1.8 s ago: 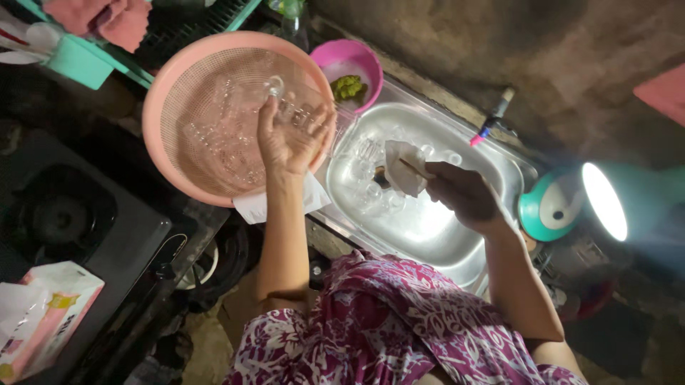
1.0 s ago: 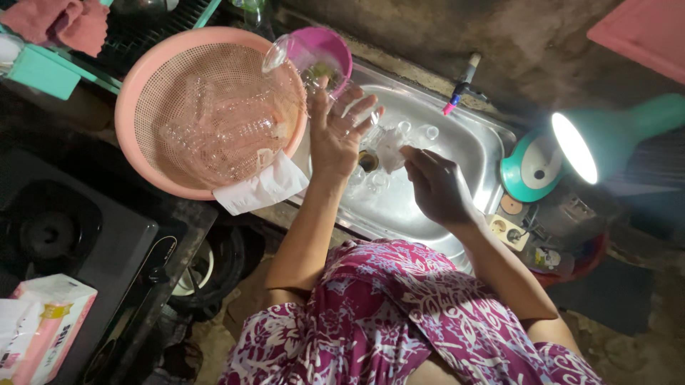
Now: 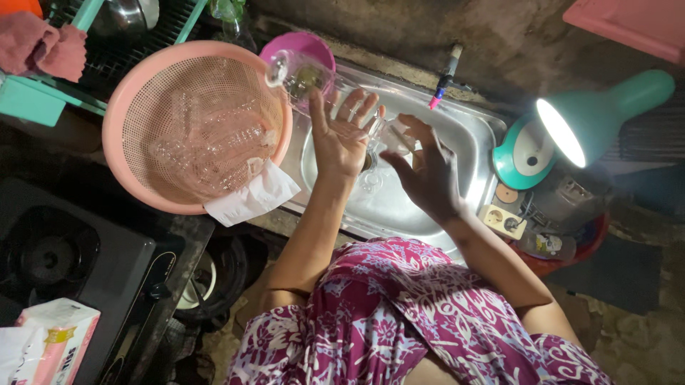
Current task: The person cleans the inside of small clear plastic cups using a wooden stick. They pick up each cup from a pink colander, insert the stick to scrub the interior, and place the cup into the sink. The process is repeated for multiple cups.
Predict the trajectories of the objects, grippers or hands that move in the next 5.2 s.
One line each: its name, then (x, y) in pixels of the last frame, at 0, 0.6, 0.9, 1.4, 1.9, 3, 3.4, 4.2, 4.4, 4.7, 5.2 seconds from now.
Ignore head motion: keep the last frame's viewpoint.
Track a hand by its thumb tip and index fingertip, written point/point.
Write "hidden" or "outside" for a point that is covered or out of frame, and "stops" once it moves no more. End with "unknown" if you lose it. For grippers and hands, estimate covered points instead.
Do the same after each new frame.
clear plastic bottle: (324, 94) (319, 103) (317, 99) (308, 92) (293, 83) (303, 68) (316, 69) (310, 72) (318, 70) (338, 71) (325, 70)
wooden stick: (402, 139) (404, 132) (414, 129) (398, 120) (394, 138) (384, 136) (387, 136) (378, 135) (380, 144) (382, 153) (383, 126)
white tissue wad: (394, 137) (385, 141) (380, 136) (369, 126) (352, 114) (344, 103) (346, 109) (341, 110) (346, 113) (351, 120) (353, 106)
left hand: (312, 97)/(335, 87) (315, 111)/(331, 98) (318, 113)/(332, 96) (309, 99)/(325, 88) (289, 91)/(309, 74) (313, 93)/(320, 65) (330, 96)/(329, 70) (319, 93)/(324, 70) (335, 91)/(330, 69) (342, 96)/(349, 70) (318, 96)/(330, 71)
right hand: (382, 156)/(406, 121) (388, 146)/(391, 142) (402, 137)/(399, 135) (392, 140)/(390, 127) (413, 156)/(407, 140) (412, 161)/(400, 140) (407, 158)/(394, 138) (401, 160)/(394, 145) (404, 168)/(391, 151) (413, 166)/(401, 159) (414, 161)/(409, 148)

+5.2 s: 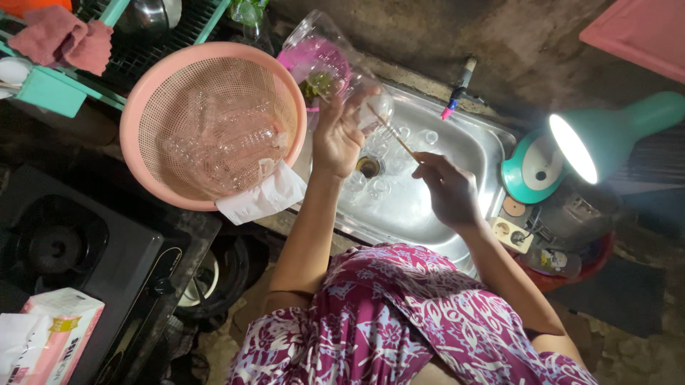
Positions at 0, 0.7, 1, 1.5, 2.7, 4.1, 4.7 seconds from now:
clear plastic bottle: (340, 77) (333, 90) (343, 84) (364, 92) (337, 125) (362, 116) (342, 135)
wooden stick: (394, 134) (392, 140) (398, 157) (392, 171) (399, 174) (397, 148) (392, 177)
white tissue wad: (366, 113) (361, 116) (362, 121) (361, 143) (357, 154) (367, 128) (354, 155)
left hand: (333, 102)/(345, 78) (356, 111)/(337, 85) (360, 109)/(344, 80) (353, 120)/(371, 84) (358, 127)/(329, 121) (367, 141)/(355, 97) (331, 136)/(323, 125)
right hand: (423, 170)/(419, 157) (419, 173)/(407, 153) (426, 172)/(408, 162) (416, 185)/(403, 184) (420, 186)/(411, 178) (429, 190)/(422, 184) (427, 201)/(421, 191)

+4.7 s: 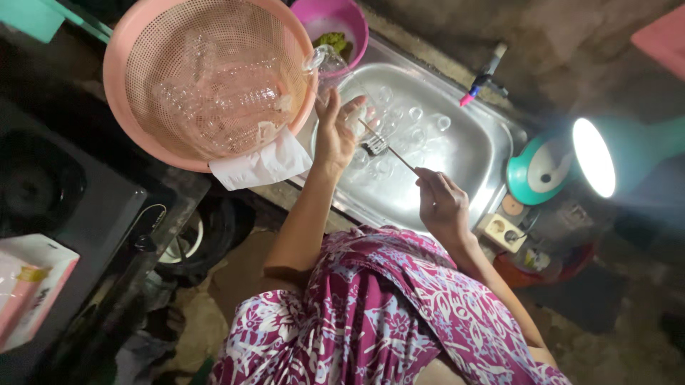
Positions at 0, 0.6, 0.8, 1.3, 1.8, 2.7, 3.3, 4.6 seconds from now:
clear plastic bottle: (345, 98) (362, 120) (361, 124) (357, 137) (353, 140) (344, 137) (332, 129) (368, 142)
wooden stick: (391, 150) (388, 153) (385, 156) (379, 156) (370, 171) (385, 165) (380, 167) (377, 167)
white tissue wad: (354, 122) (361, 124) (360, 129) (349, 137) (347, 138) (355, 141) (348, 141) (353, 135)
left hand: (333, 97)/(326, 85) (342, 114)/(357, 109) (344, 119)/(356, 114) (341, 127)/(347, 113) (327, 122)/(349, 121) (320, 124)/(334, 126) (309, 119)/(324, 116) (350, 126)/(363, 118)
right hand: (424, 180)/(418, 168) (407, 182)/(404, 171) (400, 185)/(399, 178) (405, 191)/(399, 177) (392, 196)/(384, 190) (415, 201)/(407, 181) (423, 208)/(412, 187) (405, 202)/(396, 192)

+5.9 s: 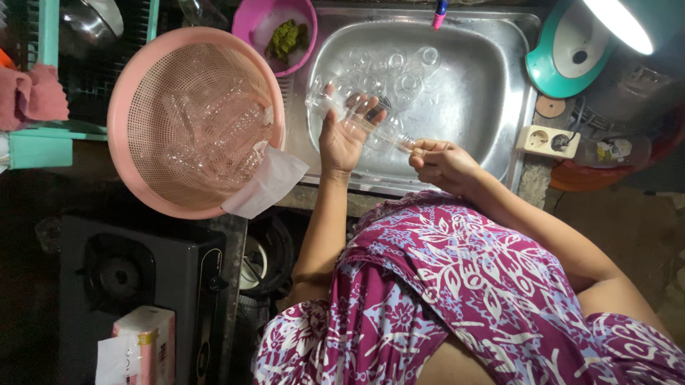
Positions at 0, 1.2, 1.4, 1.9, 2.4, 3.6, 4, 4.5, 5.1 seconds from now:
clear plastic bottle: (356, 115) (353, 109) (343, 111) (365, 119) (386, 129) (356, 111) (343, 89) (353, 83) (367, 88)
wooden stick: (377, 130) (394, 125) (388, 128) (400, 105) (460, 130) (414, 123) (420, 130) (405, 128) (398, 103)
white tissue wad: (335, 109) (311, 99) (307, 97) (341, 115) (347, 114) (339, 95) (325, 72) (339, 58) (347, 83)
left hand: (331, 111)/(332, 83) (332, 99)/(337, 79) (337, 92)/(345, 75) (341, 109)/(329, 97) (377, 151)/(347, 124) (367, 128)/(354, 124) (371, 118)/(344, 101) (349, 100)/(356, 79) (364, 98)/(345, 65)
right hand: (418, 156)/(404, 146) (424, 147)/(415, 134) (417, 141)/(405, 133) (426, 127)/(419, 115) (466, 137)/(470, 148) (440, 144)/(429, 131) (459, 150)/(451, 137) (440, 141)/(421, 128) (442, 132)/(436, 124)

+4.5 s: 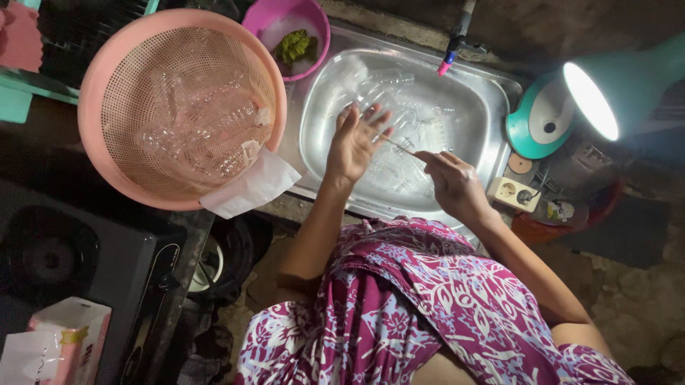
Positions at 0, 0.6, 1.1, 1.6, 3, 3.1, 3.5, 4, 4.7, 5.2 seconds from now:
clear plastic bottle: (359, 98) (372, 105) (377, 113) (376, 108) (379, 131) (373, 136) (370, 133) (383, 136) (401, 142) (407, 142)
wooden stick: (402, 148) (402, 123) (391, 137) (393, 122) (398, 144) (394, 155) (384, 136) (404, 151) (423, 161) (424, 165)
white tissue wad: (351, 73) (355, 96) (352, 100) (352, 92) (362, 116) (353, 121) (350, 120) (366, 116) (384, 120) (391, 130)
left hand: (355, 112)/(358, 97) (371, 113)/(354, 81) (376, 119)/(353, 84) (374, 115)/(347, 81) (377, 129)/(363, 111) (377, 131)/(357, 111) (369, 134)/(346, 108) (368, 131)/(359, 108) (395, 141)/(379, 117) (403, 143)/(379, 121)
right hand: (432, 166)/(418, 151) (436, 158)/(433, 149) (428, 159)/(424, 158) (426, 164)/(420, 152) (418, 174)/(418, 170) (415, 176)/(413, 174) (413, 175)/(409, 167) (427, 187)/(427, 172) (442, 185)/(447, 189) (447, 189)/(448, 191)

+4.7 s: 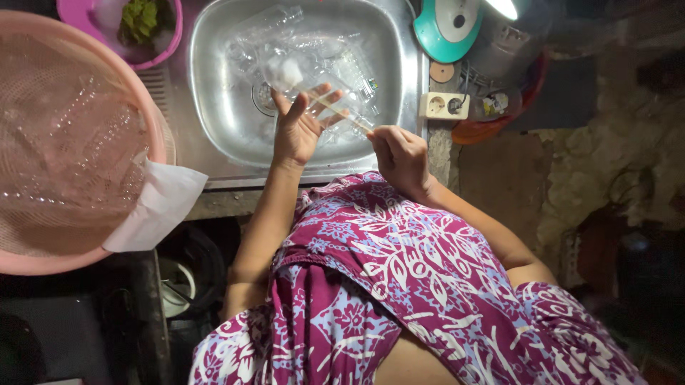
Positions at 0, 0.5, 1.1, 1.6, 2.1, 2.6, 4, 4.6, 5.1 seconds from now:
clear plastic bottle: (316, 94) (322, 91) (321, 84) (321, 85) (317, 86) (257, 52) (187, 34) (194, 27) (193, 19)
wooden stick: (342, 113) (346, 117) (332, 101) (338, 86) (341, 115) (337, 113) hidden (360, 92) (327, 112)
white tissue wad: (286, 74) (299, 83) (294, 67) (292, 61) (292, 77) (278, 82) (238, 55) (248, 56) (257, 57)
left hand: (305, 98)/(282, 71) (315, 98)/(285, 74) (312, 92)/(285, 70) (310, 91)/(285, 72) (309, 93)/(284, 73) (261, 71)/(205, 38) (200, 43)/(161, 10) (204, 48)/(188, 10) (209, 42)/(173, 0)
right hand: (372, 134)/(377, 137) (378, 136)/(380, 139) (374, 124)/(378, 131) (378, 120)/(381, 121) (374, 132)/(375, 135) (392, 129)/(393, 128) (400, 157)/(396, 160) (367, 97)/(373, 87) (327, 116)/(329, 114)

